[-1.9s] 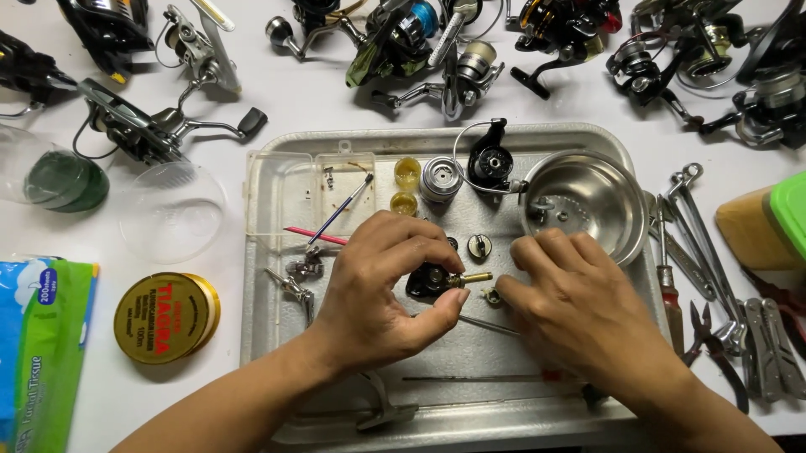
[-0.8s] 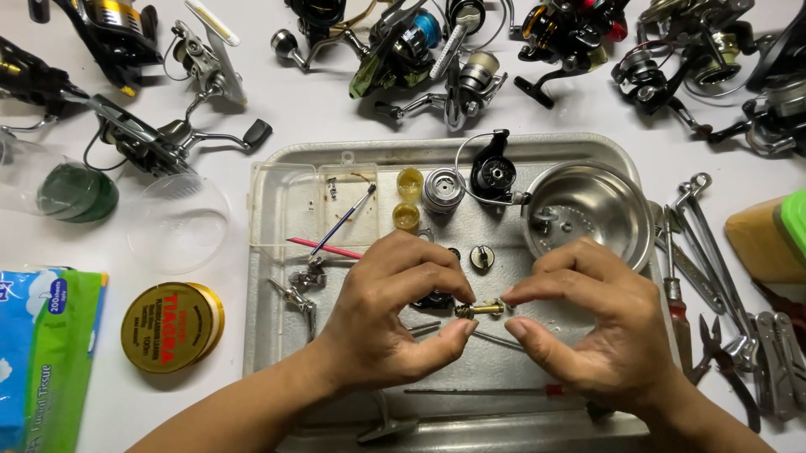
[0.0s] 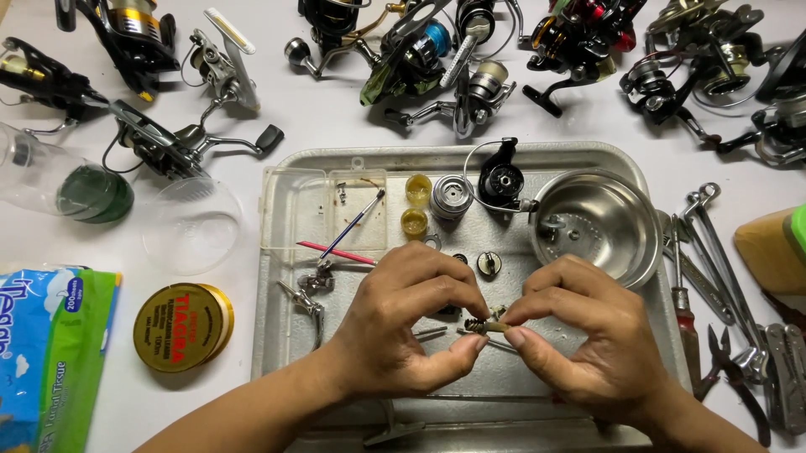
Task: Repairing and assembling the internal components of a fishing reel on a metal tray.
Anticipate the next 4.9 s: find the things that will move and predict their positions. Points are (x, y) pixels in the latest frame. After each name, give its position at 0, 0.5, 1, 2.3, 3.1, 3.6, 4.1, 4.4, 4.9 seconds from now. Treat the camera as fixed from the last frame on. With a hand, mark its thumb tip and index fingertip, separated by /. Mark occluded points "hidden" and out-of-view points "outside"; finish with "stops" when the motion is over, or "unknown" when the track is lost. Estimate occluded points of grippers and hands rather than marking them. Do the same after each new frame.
right hand: (508, 328)/(507, 322) (504, 338)/(503, 332) (506, 346)/(515, 334) (508, 333)/(500, 337) (512, 335)/(508, 331) (510, 329)/(512, 321) (507, 326)/(514, 318) (510, 332)/(518, 326) (512, 338)/(512, 332)

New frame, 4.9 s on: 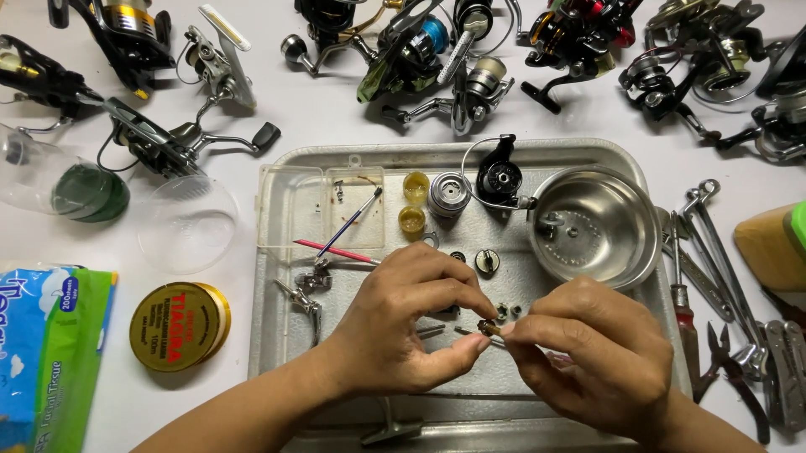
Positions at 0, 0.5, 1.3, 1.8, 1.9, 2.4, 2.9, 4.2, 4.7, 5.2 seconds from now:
brass pinion gear shaft: (492, 328) (492, 334) (493, 335) (493, 319) (487, 314) (469, 283) (468, 285) (475, 294) (468, 280) (470, 293)
small silver metal sleeve: (516, 311) (516, 311) (516, 311) (516, 311) (516, 311) (516, 311) (516, 311) (517, 311) (546, 314) (558, 305)
left hand: (488, 334)/(490, 314) (487, 336)/(485, 318) (487, 334)/(485, 320) (481, 324)/(478, 306) (479, 318)/(475, 301) (457, 292)/(454, 274) (461, 298)/(454, 282) (466, 305)/(463, 288) (458, 295)/(454, 276) (463, 305)/(458, 289)
right hand: (510, 336)/(510, 330) (503, 344)/(509, 332) (504, 344)/(510, 332) (538, 328)/(537, 304) (560, 303)/(557, 290) (538, 297)/(537, 280) (556, 272)/(553, 259) (517, 314)/(532, 300) (550, 326)/(546, 309) (573, 310)/(551, 299)

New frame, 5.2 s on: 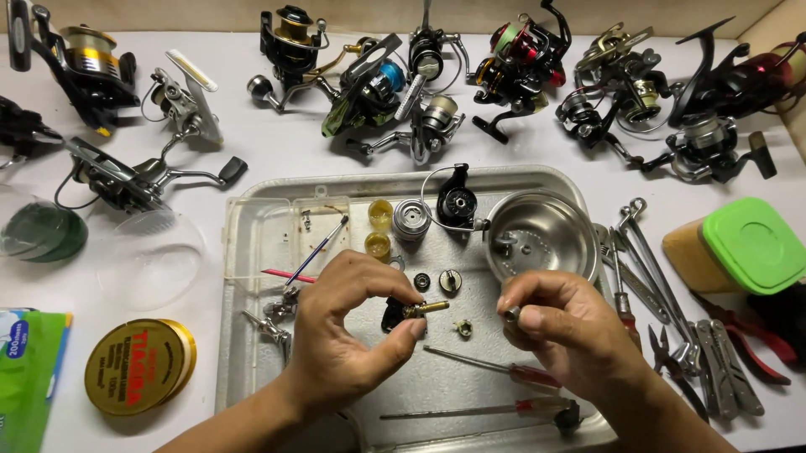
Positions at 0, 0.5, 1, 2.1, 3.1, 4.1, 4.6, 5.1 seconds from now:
brass pinion gear shaft: (428, 308) (435, 322) (445, 334) (449, 334) (451, 333) (443, 336) (442, 338) (435, 354)
small silver metal sleeve: (511, 316) (486, 328) (480, 333) (475, 332) (466, 334) (459, 337) (456, 341) hidden
left hand: (422, 320)/(417, 306) (433, 330)/(426, 315) (438, 344)/(432, 328) (445, 345)/(438, 327) (451, 343)/(447, 323) (447, 343)/(440, 326) (449, 362)/(445, 313) (445, 364)/(441, 348)
right hand: (522, 319)/(505, 311) (489, 338)/(486, 320) (485, 343)/(479, 322) (479, 340)/(471, 328) (470, 338)/(467, 322) (473, 335)/(471, 335) (467, 342)/(471, 336) (455, 360)/(458, 345)

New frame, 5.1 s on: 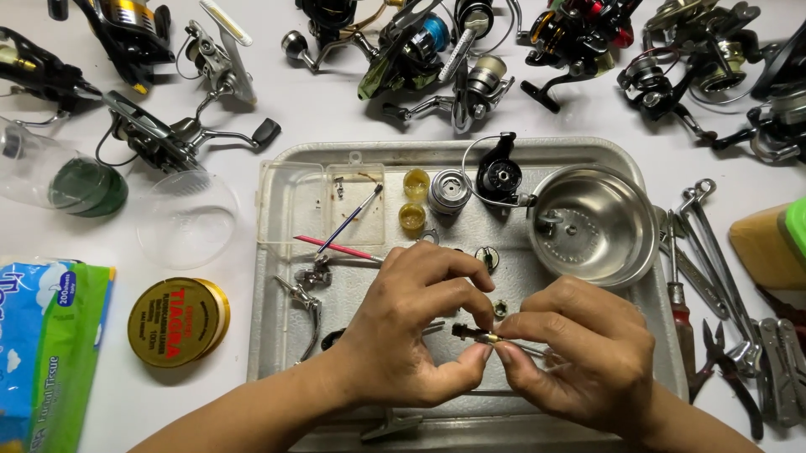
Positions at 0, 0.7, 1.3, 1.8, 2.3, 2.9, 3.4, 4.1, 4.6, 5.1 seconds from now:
brass pinion gear shaft: (476, 335) (480, 328) (482, 325) (479, 308) (471, 304) (458, 318) (448, 329) stops
small silver metal sleeve: hidden hidden hidden hidden hidden (481, 304) (424, 239) (452, 311) (475, 332) (412, 328)
left hand: (486, 346)/(483, 329) (480, 338)/(476, 320) (478, 336)/(476, 314) (489, 317)/(489, 303) (485, 315)/(484, 301) (488, 313)/(484, 296) (425, 250)/(428, 233) (449, 313)/(459, 305) (471, 334)/(482, 323) (411, 332)/(413, 322)
right hand: (498, 342)/(500, 326) (499, 335)/(506, 323) (496, 329)/(505, 318) (526, 304)/(534, 291) (517, 318)/(520, 297) (536, 292)/(541, 282) (664, 221)/(686, 209) (657, 235)/(673, 218) (615, 235)/(617, 219) (568, 240)/(585, 227)

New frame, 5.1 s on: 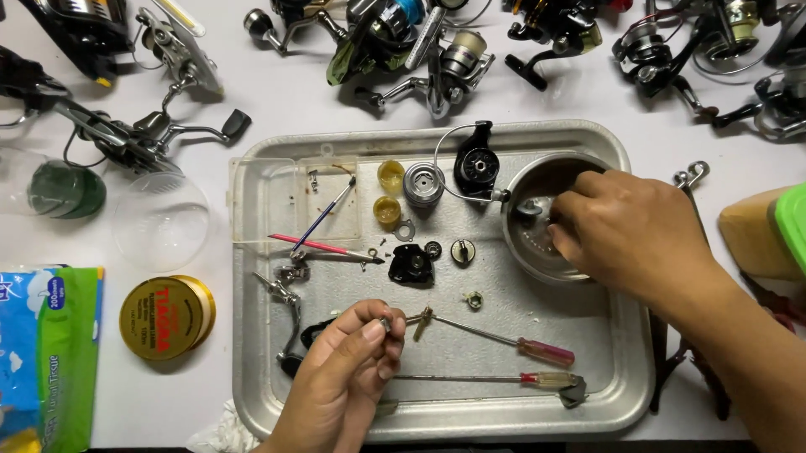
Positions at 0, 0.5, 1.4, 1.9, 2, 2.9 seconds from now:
small silver metal sleeve: (385, 325) (381, 325) (419, 337) (475, 346) stops
left hand: (383, 330)/(387, 319) (377, 327)/(383, 318) (413, 336)/(428, 327) (466, 343)/(479, 340) (468, 342)/(486, 339) (461, 343)/(481, 349)
right hand: (548, 229)/(568, 214) (546, 234)/(573, 216) (498, 291)/(509, 283) (477, 347)/(481, 326) (482, 344)/(484, 327) (472, 351)/(479, 323)

